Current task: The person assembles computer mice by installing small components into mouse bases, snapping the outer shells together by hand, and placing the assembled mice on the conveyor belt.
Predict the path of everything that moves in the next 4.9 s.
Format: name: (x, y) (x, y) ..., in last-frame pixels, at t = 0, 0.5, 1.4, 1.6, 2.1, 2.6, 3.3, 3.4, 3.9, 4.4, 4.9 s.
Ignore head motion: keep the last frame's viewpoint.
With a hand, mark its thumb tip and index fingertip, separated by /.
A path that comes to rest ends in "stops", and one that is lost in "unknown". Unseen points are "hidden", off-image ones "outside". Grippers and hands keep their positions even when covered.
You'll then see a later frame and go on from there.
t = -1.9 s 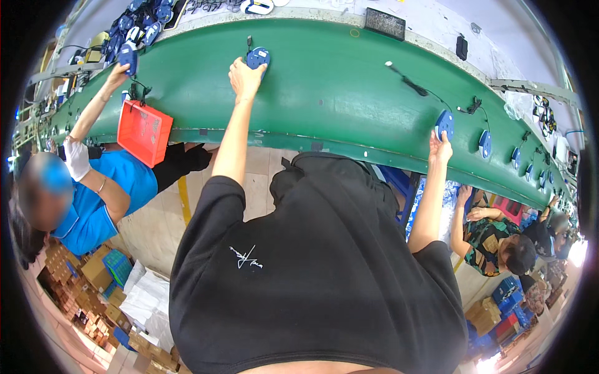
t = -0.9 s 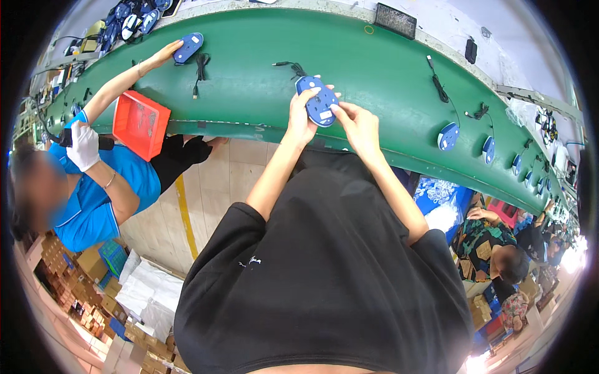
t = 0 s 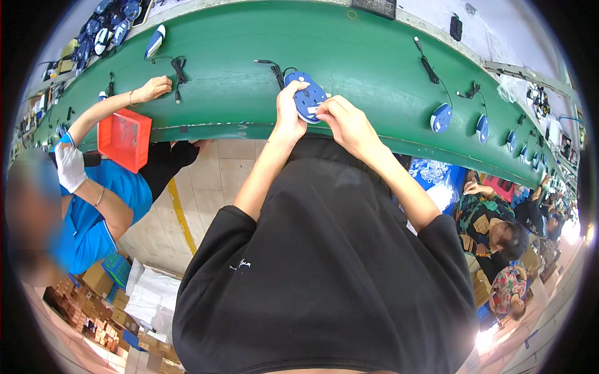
blue wired mouse base: (306, 97) (307, 95) (311, 91) (315, 93) (321, 77) (333, 48) (321, 36) (317, 38) (311, 82) (312, 86) (303, 94)
left hand: (304, 83)/(311, 80) (305, 81)/(313, 80) (314, 75)/(323, 71) (319, 77)/(321, 79) (322, 63)/(322, 62) (330, 31)/(332, 31) (317, 20)/(318, 18) (309, 21)/(317, 16) (308, 65)/(318, 59) (300, 66)/(316, 59) (277, 73)/(310, 69)
right hand: (323, 116)/(325, 109) (335, 95)/(339, 92) (331, 99)/(336, 94) (333, 102)/(335, 99) (346, 85)/(346, 78) (364, 57)/(358, 42) (373, 19)/(370, 10) (388, 3)/(388, 1) (392, 12)/(387, 6) (324, 80)/(314, 79) (301, 114)/(322, 78)

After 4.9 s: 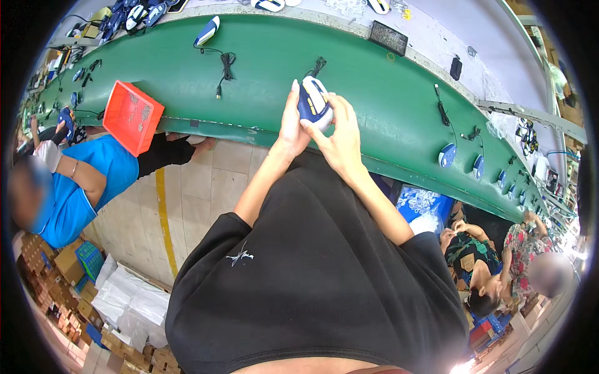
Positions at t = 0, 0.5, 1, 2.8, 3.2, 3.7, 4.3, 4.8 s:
blue wired mouse base: (312, 107) (303, 117) (311, 131) (313, 128) (310, 118) (295, 110) (292, 72) (294, 93)
blue and white mouse top shell: (315, 100) (381, 113) (394, 125) stops
gray scroll wheel: hidden hidden hidden hidden (309, 105) (278, 32) hidden hidden
left hand: (292, 84)/(321, 86) (294, 93)/(311, 95) (309, 104)/(316, 104) (309, 107)/(308, 105) (305, 98)/(308, 97) (288, 90)/(294, 86) (290, 88)/(286, 52) (286, 68)/(295, 66)
right hand: (308, 124)/(332, 94) (375, 117)/(393, 109) (313, 116)/(313, 105) (315, 111)/(314, 105) (314, 104)/(312, 97) (278, 33)/(281, 29) (341, 20)/(345, 13) (329, 21)/(331, 15)

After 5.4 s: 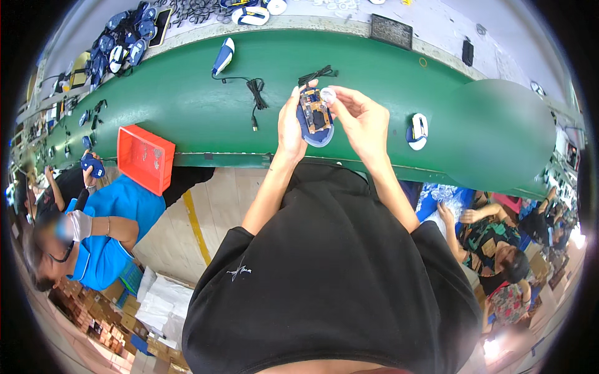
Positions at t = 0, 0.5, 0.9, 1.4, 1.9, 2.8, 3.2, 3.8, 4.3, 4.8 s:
blue wired mouse base: (315, 117) (321, 149) (323, 149) (328, 142) (327, 145) (343, 168) (356, 176) (359, 169) (442, 131) (444, 136)
blue and white mouse top shell: (417, 131) (417, 131) (417, 131) (417, 121) (334, 129) (342, 140) (350, 133) (358, 139) hidden hidden
translucent white scroll wheel: (328, 95) (322, 116) hidden hidden hidden hidden hidden hidden hidden hidden
left hand: (295, 90)/(319, 84) (304, 111)/(317, 96) (311, 110)/(318, 103) (324, 117)/(325, 98) (300, 104)/(333, 100) (338, 128)/(328, 95) (355, 143)/(342, 106) (338, 138)/(323, 80) (349, 127)/(348, 113) (250, 99)/(247, 91)
right hand: (334, 97)/(333, 85) (326, 122)/(331, 114) (323, 124)/(324, 114) (408, 124)/(430, 115) (329, 144)/(339, 119) (341, 163)/(344, 131) (353, 164)/(357, 133) (352, 175)/(372, 137) (437, 129)/(434, 128) (451, 128)/(461, 134)

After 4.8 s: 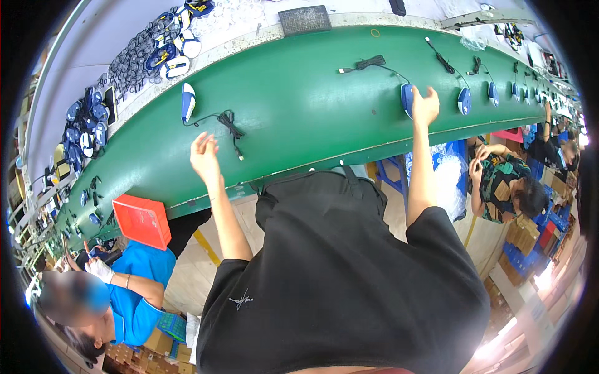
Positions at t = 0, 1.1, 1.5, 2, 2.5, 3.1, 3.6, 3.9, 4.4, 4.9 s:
blue wired mouse base: (408, 100) (428, 102) stops
blue wired mouse base: (188, 103) (244, 108) (262, 129) (276, 145) (284, 136) (291, 126) (275, 122) (279, 118) (300, 143) (294, 143)
blue and white mouse top shell: (188, 103) hidden hidden hidden hidden hidden hidden (280, 121) (302, 141) (319, 127)
left hand: (210, 138)/(205, 132) (241, 122)/(238, 100) (227, 123)/(256, 104) (246, 128)/(272, 117) (255, 116)/(282, 111) (270, 101)/(295, 102) (254, 107)/(270, 99) (255, 105)/(271, 99) (286, 119)/(302, 113) (280, 122)/(298, 119)
right hand: (418, 87)/(431, 89) (248, 96)/(252, 91) (267, 138)/(269, 120) (275, 127)/(271, 119) (284, 115)/(283, 108) (296, 101)/(289, 98) (311, 32)/(310, 30) (290, 106)/(279, 108) (300, 144)/(311, 120) (313, 134)/(325, 106)

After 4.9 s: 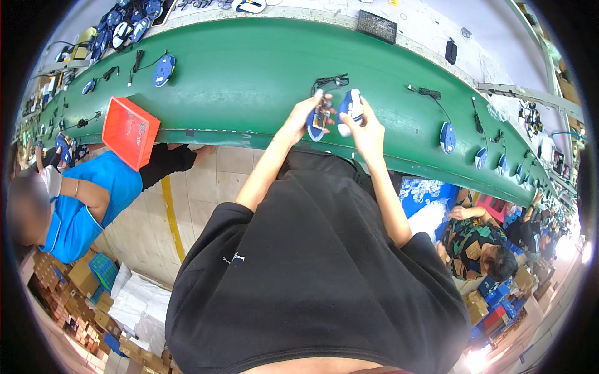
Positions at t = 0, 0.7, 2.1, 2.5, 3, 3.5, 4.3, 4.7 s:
blue wired mouse base: (318, 118) (321, 128) (307, 129) (299, 135) (291, 127) (286, 131) (312, 111) (326, 130)
blue and white mouse top shell: (351, 111) (389, 118) stops
gray scroll wheel: hidden hidden (332, 106) (289, 60) outside hidden hidden hidden
translucent white scroll wheel: hidden hidden hidden hidden hidden hidden (321, 95) (328, 107)
left hand: (319, 92)/(332, 100) (319, 103)/(321, 97) (304, 107)/(306, 103) (296, 110)/(296, 107) (291, 103)/(294, 100) (289, 107)/(292, 110) (301, 82)/(318, 77) (315, 102)/(324, 91)
right hand: (341, 117)/(360, 101) (320, 116)/(321, 102) (330, 105)/(330, 97) (284, 58)/(287, 52) outside outside (327, 99)/(329, 92) (334, 110)/(335, 105)

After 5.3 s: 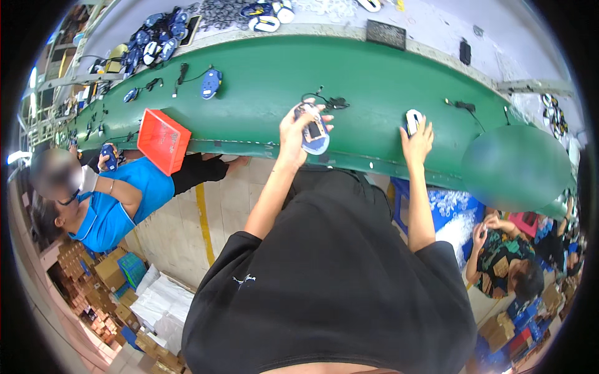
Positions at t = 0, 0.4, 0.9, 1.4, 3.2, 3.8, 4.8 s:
blue wired mouse base: (313, 129) (296, 122) (292, 113) (303, 105) (443, 135) (422, 120) (422, 120)
blue and white mouse top shell: (413, 123) (375, 118) (318, 112) (316, 102) hidden hidden hidden
blue wired mouse: (211, 83) (211, 83) (211, 83) (211, 83) (228, 78) (268, 90) (297, 108)
left hand: (312, 110)/(314, 101) (303, 100)/(314, 96) (284, 97)/(314, 91) (304, 98)/(303, 87) (235, 79)/(216, 84) (271, 82)/(272, 76) (304, 103)/(300, 103)
right hand: (403, 129)/(426, 117) (369, 119)/(382, 104) (308, 136)/(320, 92) (330, 120)/(333, 100) (439, 136)/(438, 141) (294, 117)/(295, 110) (311, 119)/(310, 115)

